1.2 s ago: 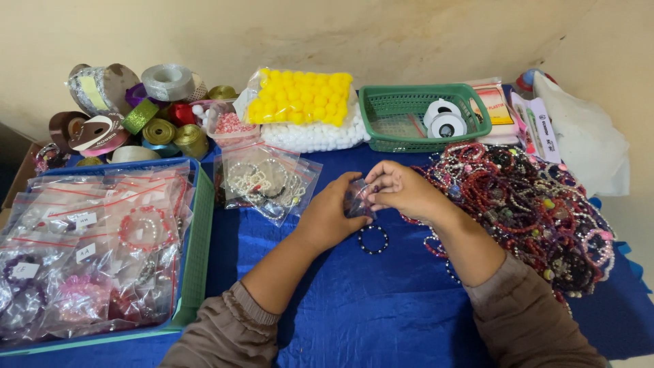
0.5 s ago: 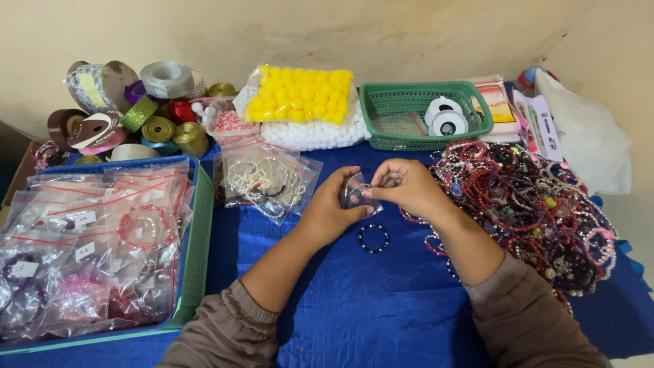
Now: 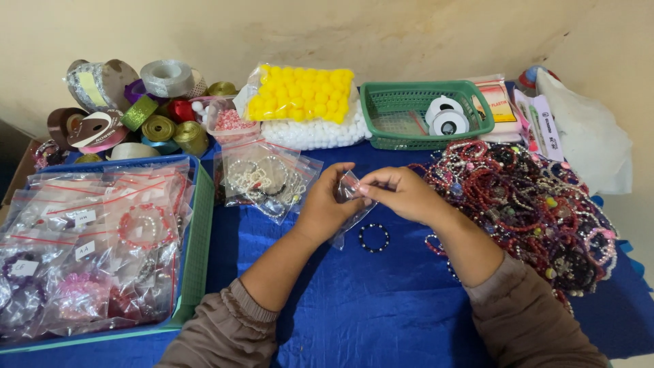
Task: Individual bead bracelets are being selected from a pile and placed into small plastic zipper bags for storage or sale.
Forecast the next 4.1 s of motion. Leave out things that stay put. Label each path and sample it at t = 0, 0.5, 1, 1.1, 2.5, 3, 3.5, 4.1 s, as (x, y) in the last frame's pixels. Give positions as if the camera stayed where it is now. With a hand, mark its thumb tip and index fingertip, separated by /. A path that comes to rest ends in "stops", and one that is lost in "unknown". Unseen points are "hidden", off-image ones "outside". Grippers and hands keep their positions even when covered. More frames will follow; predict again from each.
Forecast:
small clear zipper bag with a thin bracelet: (352, 204) (354, 194) (353, 189) (350, 189) (335, 236) stops
left hand: (369, 203)/(355, 166) (364, 218)/(362, 192) (355, 226)/(356, 209) (353, 224)/(353, 207) (336, 207)/(339, 207) stops
right hand: (366, 191)/(358, 189) (367, 177)/(364, 175) (374, 172)/(371, 162) (372, 174)/(371, 157) (349, 204)/(348, 188) (348, 205)/(346, 185) (351, 202)/(352, 177) (348, 206)/(353, 185)

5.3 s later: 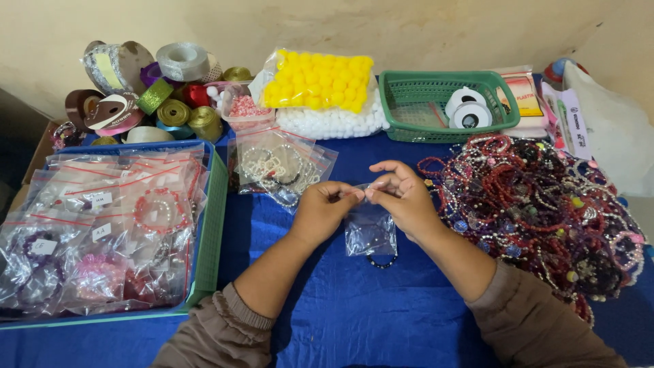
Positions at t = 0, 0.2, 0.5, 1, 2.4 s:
small clear zipper bag with a thin bracelet: (370, 222) (378, 217) (377, 219) (375, 221) (356, 220)

